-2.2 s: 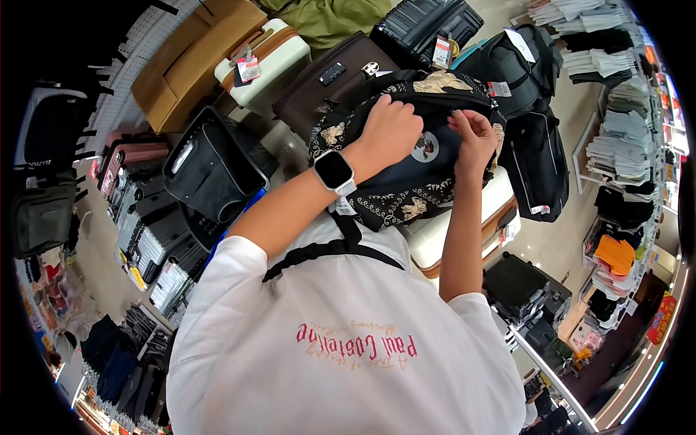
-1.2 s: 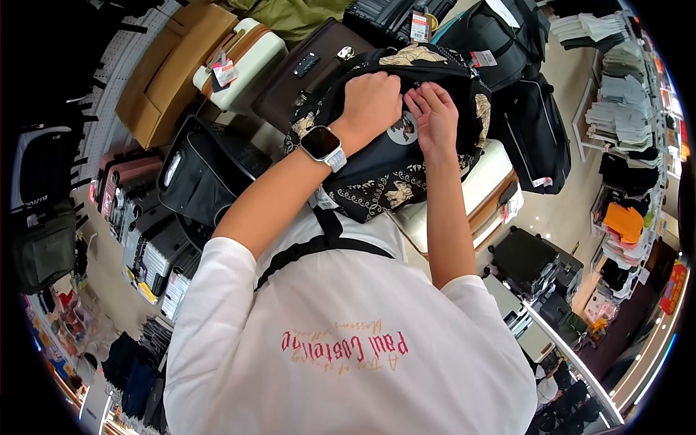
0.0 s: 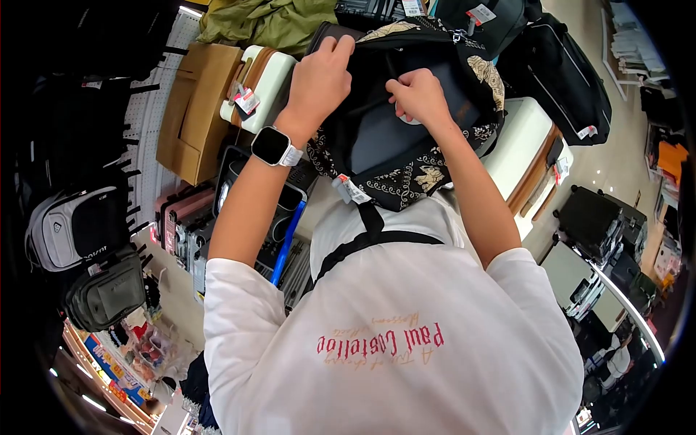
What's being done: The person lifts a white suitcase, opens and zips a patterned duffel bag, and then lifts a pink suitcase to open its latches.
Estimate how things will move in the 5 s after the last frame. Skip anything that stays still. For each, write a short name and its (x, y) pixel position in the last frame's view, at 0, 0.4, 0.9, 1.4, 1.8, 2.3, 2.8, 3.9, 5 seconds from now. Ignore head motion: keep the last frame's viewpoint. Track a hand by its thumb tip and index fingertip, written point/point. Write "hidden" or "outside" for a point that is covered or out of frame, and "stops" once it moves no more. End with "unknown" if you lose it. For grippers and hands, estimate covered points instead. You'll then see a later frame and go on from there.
black elephant-patterned duffel bag: (405, 113) (400, 114) (394, 115) (390, 112) (388, 111) (409, 115) (406, 112) (393, 112) (401, 114)
left hand: (341, 69)/(348, 51) (343, 69)/(335, 49) (328, 68)/(326, 58) (326, 72)/(320, 63) (370, 81)/(344, 81) (433, 35)/(414, 23) (414, 23)/(410, 19) (360, 68)/(334, 70) (429, 173)/(420, 166)
right hand: (390, 86)/(396, 101) (380, 80)/(387, 96) (388, 88)/(398, 103) (410, 106)/(423, 119) (395, 47)/(406, 53) (418, 56)/(422, 63) (362, 128)/(375, 131) (351, 110)/(339, 90) (488, 36)/(494, 34)

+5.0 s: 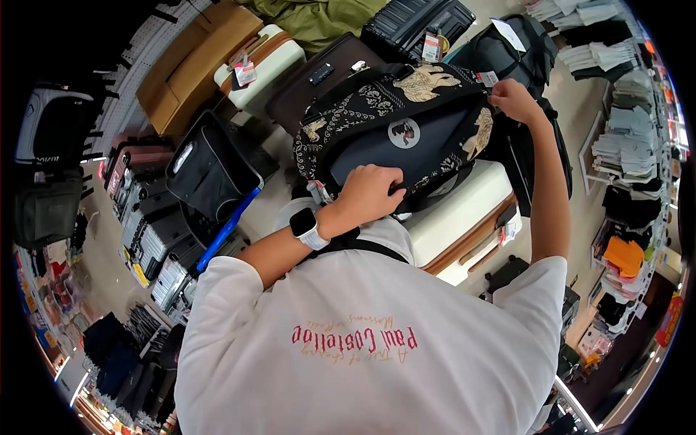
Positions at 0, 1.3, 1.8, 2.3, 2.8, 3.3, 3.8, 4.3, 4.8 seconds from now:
black elephant-patterned duffel bag: (394, 136) (392, 136) (401, 136) (394, 137) (393, 138) (391, 143) (386, 133) (383, 137) (379, 139)
left hand: (403, 193)/(396, 185) (477, 95)/(477, 109) (433, 122)/(423, 139) (315, 195)/(310, 214) (312, 164)/(305, 155) (315, 161)/(308, 179) (320, 184)/(310, 173) (316, 203)/(302, 174) (308, 203)/(293, 182)
right hand: (492, 100)/(497, 100) (484, 89)/(484, 88) (497, 80)/(497, 83) (498, 78)/(498, 80) (475, 167)/(478, 162) (442, 196)/(438, 197) (325, 208)/(326, 186) (335, 198)/(339, 190) (336, 186)/(339, 185)

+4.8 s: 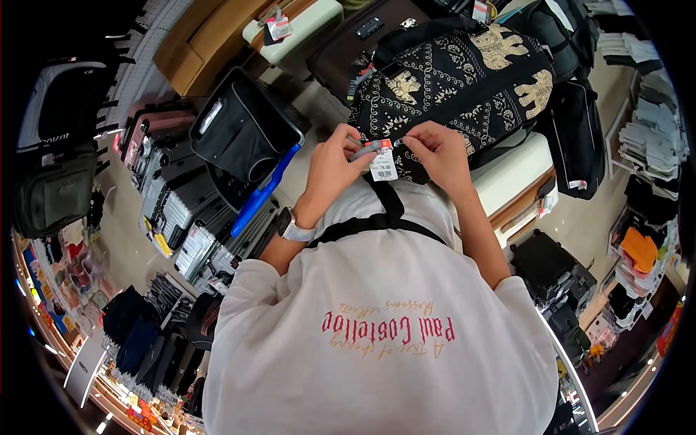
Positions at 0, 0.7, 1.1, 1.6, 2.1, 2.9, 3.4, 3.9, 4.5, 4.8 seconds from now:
black elephant-patterned duffel bag: (448, 96) (458, 95) (462, 94) (464, 92) (460, 93) (519, 110) (519, 104) (501, 99) (526, 105) (516, 105)
left hand: (373, 158)/(356, 134) (373, 103)/(358, 102) (400, 68)/(398, 72) (376, 44)/(382, 50) (392, 46)/(394, 44) (540, 80)/(548, 94) (532, 71)/(513, 78) (531, 62)/(528, 67) (535, 127)/(537, 128) (531, 91)/(525, 92)
right hand: (408, 141)/(410, 140) (506, 157)/(514, 159) (468, 164)/(465, 155) (482, 171)/(471, 169) (513, 190)/(509, 183) (495, 123)/(517, 102) (527, 151)/(530, 145) (540, 149)/(530, 116) (469, 169)/(488, 112) (519, 149)/(522, 131)

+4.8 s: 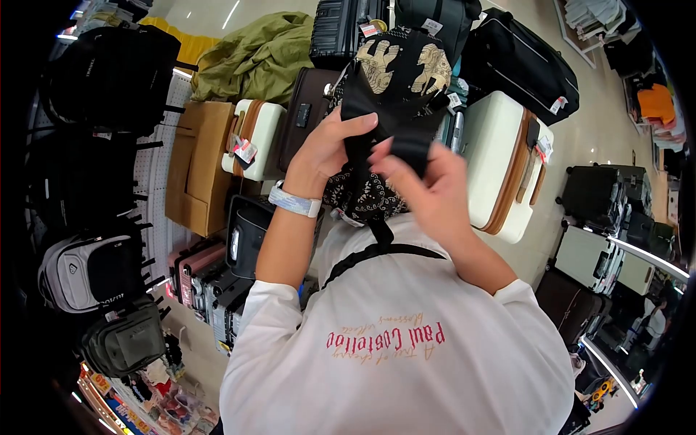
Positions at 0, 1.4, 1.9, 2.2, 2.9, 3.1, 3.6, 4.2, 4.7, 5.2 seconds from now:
black elephant-patterned duffel bag: (387, 122) (359, 137) (319, 155) (303, 162) (304, 156) (274, 150) (247, 154) (338, 125) (386, 122) (408, 121)
left hand: (375, 108)/(389, 103) (349, 84)/(363, 112) (397, 161)/(371, 160) (378, 178)/(330, 143) (319, 195)/(298, 184) (279, 180)/(271, 175) (285, 187)/(265, 182) (385, 213)/(356, 183) (418, 188)/(380, 148) (378, 146)/(376, 161)
right hand: (383, 167)/(384, 148) (463, 97)/(413, 101) (390, 105)/(342, 110) (407, 58)/(385, 59) outside/(286, 5) outside/(232, 13) (183, 17)/(199, 37) (343, 9)/(389, 37) (454, 13)/(481, 49) (523, 34)/(533, 76)

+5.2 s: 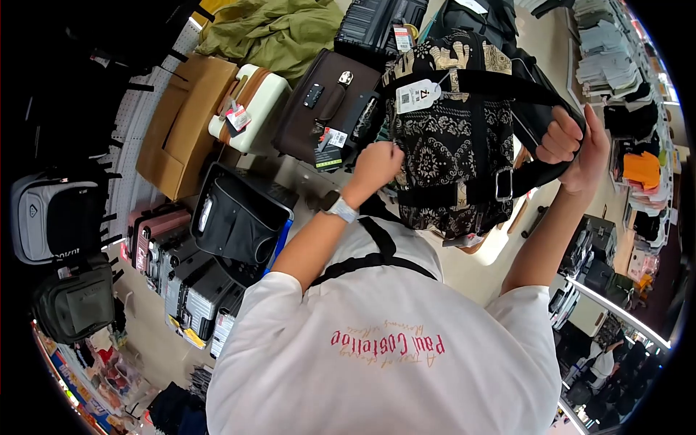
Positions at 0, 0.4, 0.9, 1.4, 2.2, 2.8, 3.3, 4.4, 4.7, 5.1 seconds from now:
black elephant-patterned duffel bag: (451, 133) (444, 131) (427, 140) (429, 136) (430, 132) (435, 139) (440, 138) stops
left hand: (399, 147)/(391, 160) (387, 160)/(379, 173) (368, 173)/(369, 178) (398, 176)/(400, 163) (395, 189)/(407, 157) (412, 192)/(412, 186) (416, 188)/(415, 187) (399, 141)/(383, 149) (397, 152)/(389, 163) (372, 160)/(364, 172)
right hand: (586, 103)/(581, 137) (575, 103)/(570, 127) (490, 117)/(485, 125) (502, 126)/(509, 129) (410, 177)/(389, 193) (446, 167)/(424, 174) (436, 187)/(434, 171) (425, 182)/(434, 181) (416, 173)/(422, 173) (415, 150)/(410, 139)

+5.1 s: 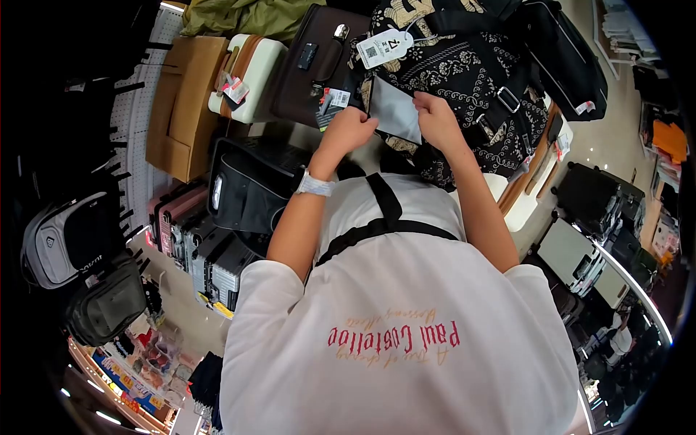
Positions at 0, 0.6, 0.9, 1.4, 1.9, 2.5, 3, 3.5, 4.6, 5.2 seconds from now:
left hand: (372, 122)/(364, 137) (369, 128)/(358, 142) (379, 123)/(372, 138) (379, 80)/(370, 84) (365, 89)/(363, 85) (378, 66)/(371, 88) (379, 65)/(371, 80) (386, 101)/(380, 118) (369, 140)/(377, 138) (383, 126)/(386, 106)
right hand: (422, 108)/(415, 95) (425, 113)/(417, 101) (419, 114)/(415, 102) (398, 120)/(390, 120) (362, 80)/(350, 98) (367, 81)/(359, 100) (385, 118)/(369, 133) (413, 157)/(421, 169) (419, 101)/(411, 93) (482, 103)/(467, 95)

